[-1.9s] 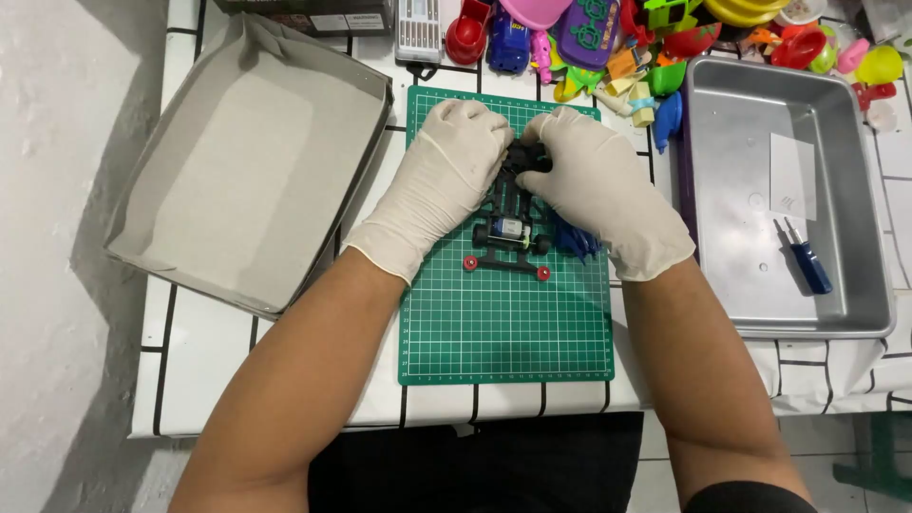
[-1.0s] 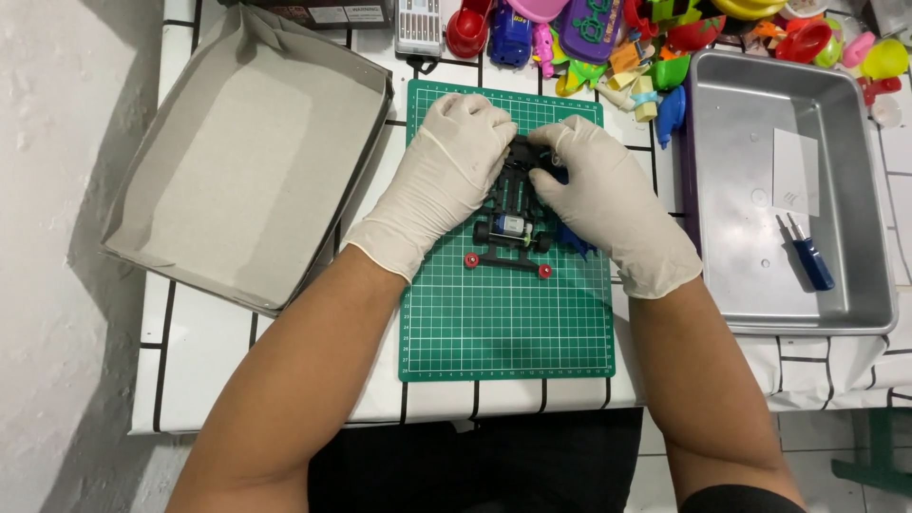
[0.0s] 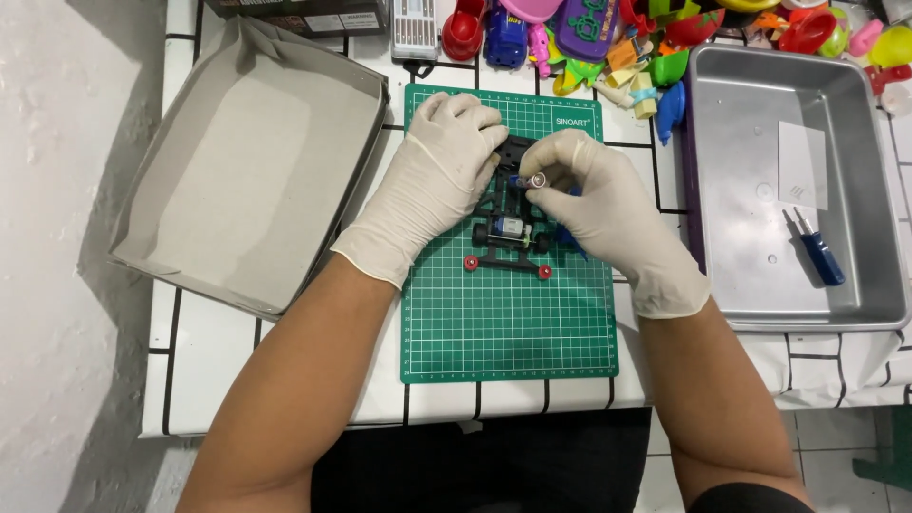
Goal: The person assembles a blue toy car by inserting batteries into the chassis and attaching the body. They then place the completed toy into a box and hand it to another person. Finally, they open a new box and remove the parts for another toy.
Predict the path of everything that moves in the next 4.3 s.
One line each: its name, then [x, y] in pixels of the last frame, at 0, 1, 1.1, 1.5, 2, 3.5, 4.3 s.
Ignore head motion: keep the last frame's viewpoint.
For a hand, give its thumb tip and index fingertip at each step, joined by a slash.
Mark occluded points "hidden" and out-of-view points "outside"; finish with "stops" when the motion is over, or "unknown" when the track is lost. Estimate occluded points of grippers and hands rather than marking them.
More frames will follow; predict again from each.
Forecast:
blue and white AA battery: [529, 181] [507, 186] stops
left hand: [495, 154]/[496, 146] [487, 162]/[511, 149] [489, 161]/[510, 151] [515, 159]/[516, 140] [508, 164]/[506, 155] [515, 186]/[512, 142] [515, 196]/[526, 137]
right hand: [530, 192]/[523, 176] [510, 203]/[502, 190] [510, 201]/[502, 186] [508, 204]/[506, 191] [510, 202]/[505, 193] [699, 191]/[691, 165] [742, 292]/[695, 276]

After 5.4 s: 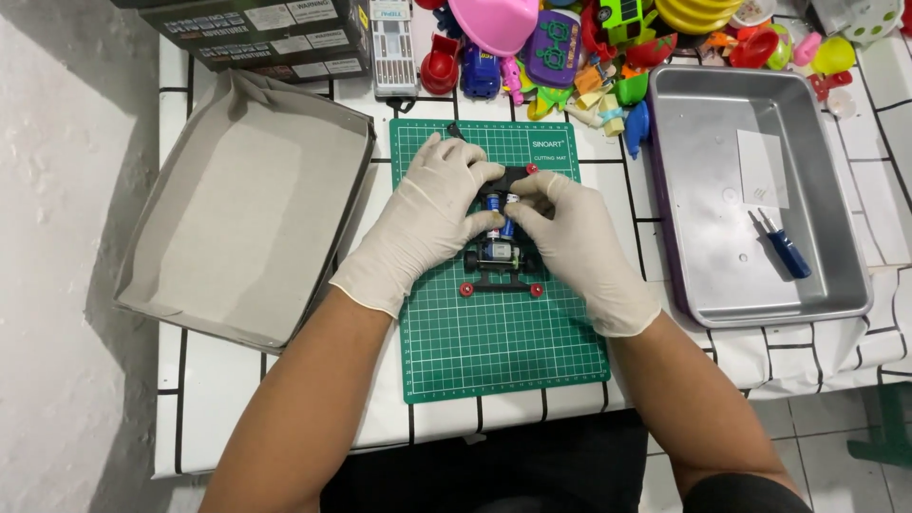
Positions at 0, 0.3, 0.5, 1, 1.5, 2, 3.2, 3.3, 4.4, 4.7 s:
black toy car chassis: [502, 231] [500, 234] [501, 236] [500, 234] [501, 224] [507, 213] [525, 208] [524, 208] [521, 198] [519, 193]
blue and white AA battery: [493, 215] [493, 218] [493, 220] [493, 219] [496, 211] [503, 203] [522, 201] [521, 201] [516, 190] [510, 185]
blue and white AA battery: [509, 217] [505, 220] [505, 221] [506, 219] [509, 211] [513, 202] [534, 201] [533, 200] [532, 189] [530, 185]
left hand: [503, 218]/[502, 172] [503, 223]/[500, 174] [502, 222]/[499, 176] [507, 222]/[500, 178] [507, 219]/[519, 121] [516, 210]/[535, 114] [542, 211]/[537, 199] [542, 211]/[537, 199] [542, 202]/[534, 195] [543, 195]/[530, 184]
right hand: [510, 212]/[508, 191] [514, 217]/[503, 195] [514, 217]/[503, 197] [513, 223]/[505, 191] [500, 221]/[566, 119] [508, 220]/[543, 134] [513, 212]/[528, 156] [514, 210]/[528, 159] [519, 198]/[568, 115] [528, 184]/[543, 146]

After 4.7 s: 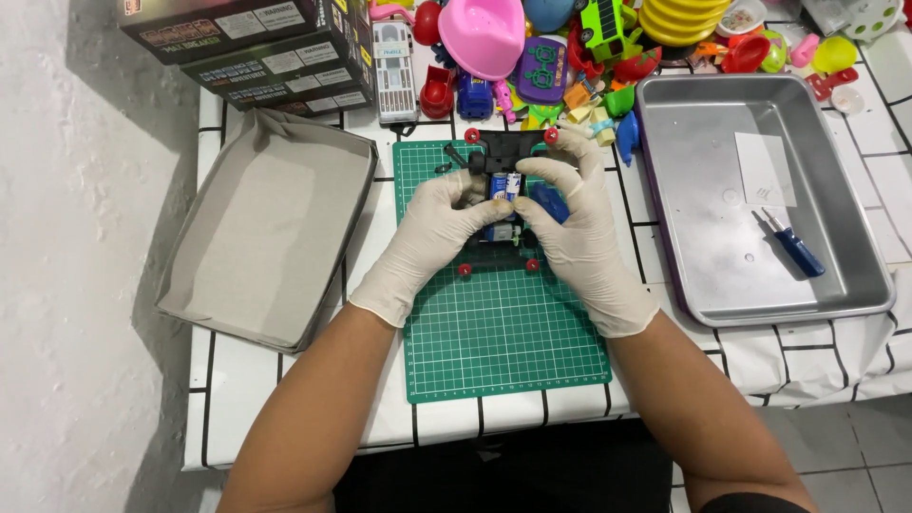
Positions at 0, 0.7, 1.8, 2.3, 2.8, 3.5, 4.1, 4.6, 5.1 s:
black toy car chassis: [504, 201] [502, 198] [510, 204] [509, 201] [475, 165] [422, 135] [429, 137] [472, 154] [476, 156]
blue and white AA battery: [497, 194] [495, 189] [504, 196] [534, 186] [747, 208] [711, 266] [690, 286] stops
blue and white AA battery: [513, 192] [520, 195] [550, 210] [657, 235] [758, 259] [728, 265] [695, 271] stops
black plastic battery clip: [455, 155] [455, 155] [455, 155] [455, 155] hidden hidden hidden [525, 132] [511, 151]
left hand: [527, 201]/[517, 192] [521, 200]/[510, 187] [523, 193]/[522, 187] [509, 186]/[513, 178] [454, 152]/[468, 157] [393, 132]/[405, 139] [407, 134]/[416, 134] [464, 154]/[473, 136] [467, 156]/[476, 135]
right hand: [512, 191]/[522, 155] [513, 197]/[531, 191] [500, 217]/[514, 203] [532, 197]/[535, 202] [745, 222]/[740, 177] [734, 274]/[718, 239] [491, 182]/[481, 170] [558, 128]/[549, 111] [532, 143]/[521, 128]

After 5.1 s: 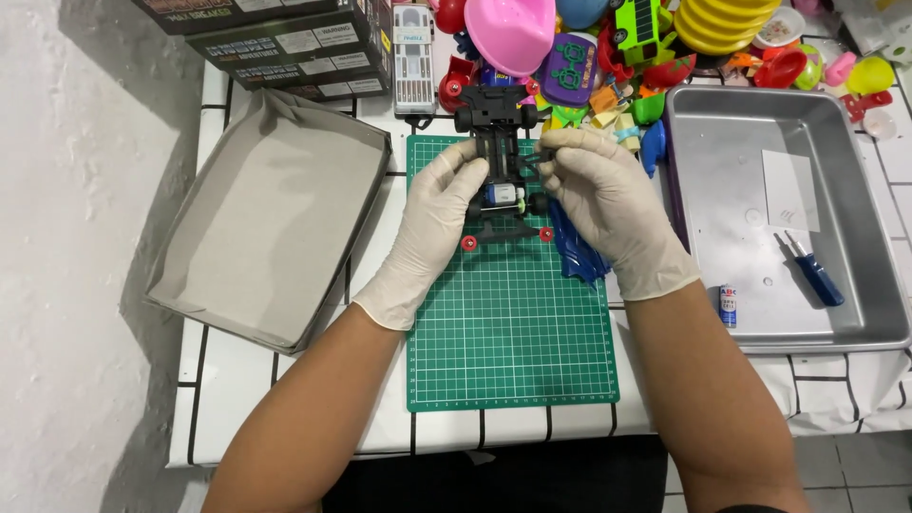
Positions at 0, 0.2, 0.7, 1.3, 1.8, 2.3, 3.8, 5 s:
black toy car chassis: [500, 162] [501, 161] [502, 164] [516, 172] [514, 172] [498, 168] [513, 179] [500, 241]
black plastic battery clip: [536, 158] [529, 164] [529, 163] [515, 164] [513, 164] [503, 164] [510, 170] hidden
left hand: [491, 161]/[502, 140] [495, 161]/[503, 139] [501, 168]/[509, 139] [510, 183]/[520, 149] [508, 182]/[517, 147] [490, 159]/[499, 150] [508, 183]/[513, 156] [476, 169]/[495, 156]
right hand: [558, 152]/[548, 134] [537, 169]/[537, 138] [536, 171]/[539, 148] [530, 164]/[532, 147] [528, 165]/[530, 149] [527, 165]/[536, 148] [522, 175]/[523, 159] [510, 231]/[506, 228]

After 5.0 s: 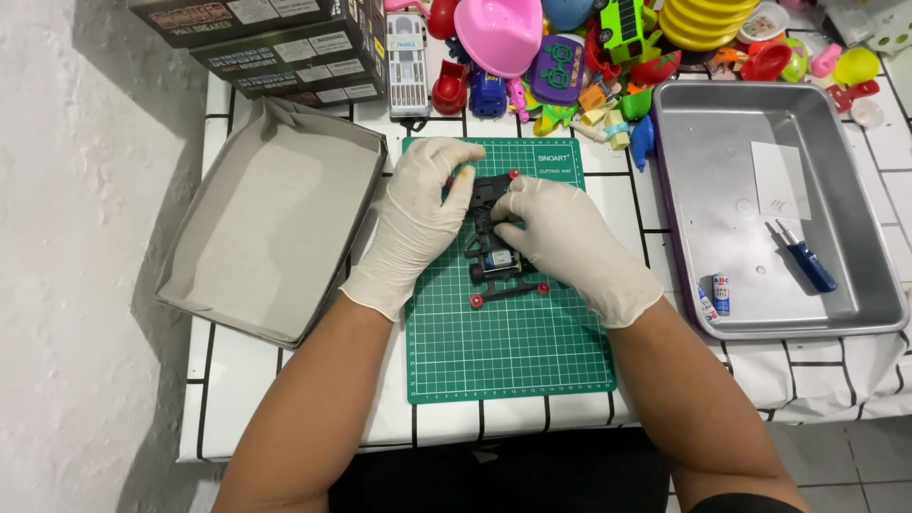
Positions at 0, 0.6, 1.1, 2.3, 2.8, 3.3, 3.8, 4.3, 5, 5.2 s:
blue toy car body shell: [562, 239] [562, 239] [567, 233] [466, 233] [465, 232] [479, 232] [480, 234] [480, 233] [482, 240] [484, 240]
left hand: [468, 166]/[486, 152] [498, 225]/[501, 185] [497, 218]/[506, 172] [479, 196]/[487, 168] [480, 197]/[487, 170] [495, 208]/[484, 170] [497, 209]/[483, 170] [497, 210]/[484, 174] [494, 215]/[484, 183] [497, 222]/[484, 181]
right hand: [504, 226]/[501, 223] [569, 226]/[570, 193] [563, 290]/[568, 190] [494, 268]/[505, 198] [486, 264]/[505, 196] [513, 265]/[500, 200] [517, 260]/[502, 203] [493, 273]/[492, 204] [503, 282]/[494, 213] [503, 280]/[498, 210]

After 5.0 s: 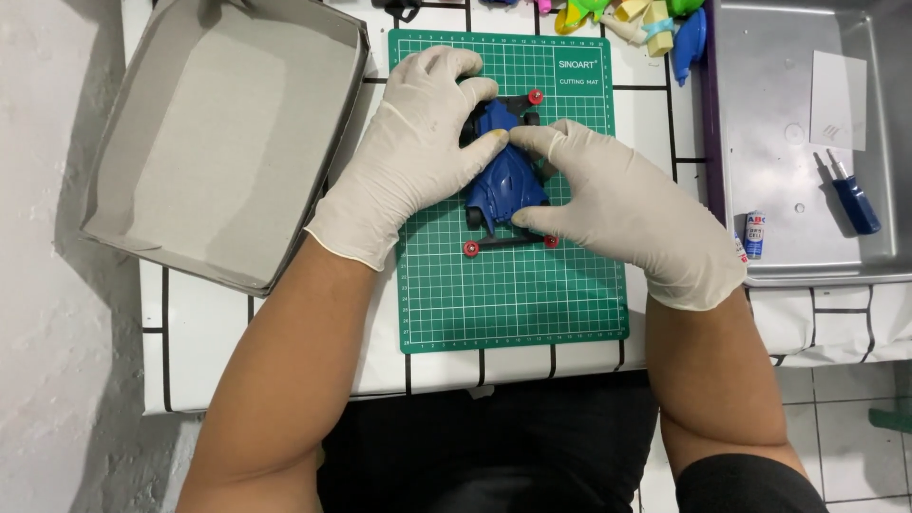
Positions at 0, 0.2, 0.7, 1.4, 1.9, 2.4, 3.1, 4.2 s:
black toy car chassis: [504, 185] [505, 185] [505, 178] [503, 156] [517, 117] [489, 101] [484, 92] [478, 89]
blue toy car body shell: [503, 168] [504, 168] [501, 166] [498, 142] [520, 103] [492, 87] [486, 78] [476, 71]
left hand: [502, 137]/[491, 96] [507, 146]/[492, 94] [506, 144]/[491, 86] [499, 122]/[484, 46] [549, 86]/[535, 72] [516, 54]/[501, 56] [510, 47]/[494, 48] [499, 30]/[485, 38]
right hand: [513, 220]/[504, 134] [513, 218]/[509, 131] [510, 181]/[531, 158] [492, 165]/[533, 155] [512, 126]/[535, 107] [501, 178]/[532, 43] [511, 152]/[512, 48] [510, 144]/[515, 62]

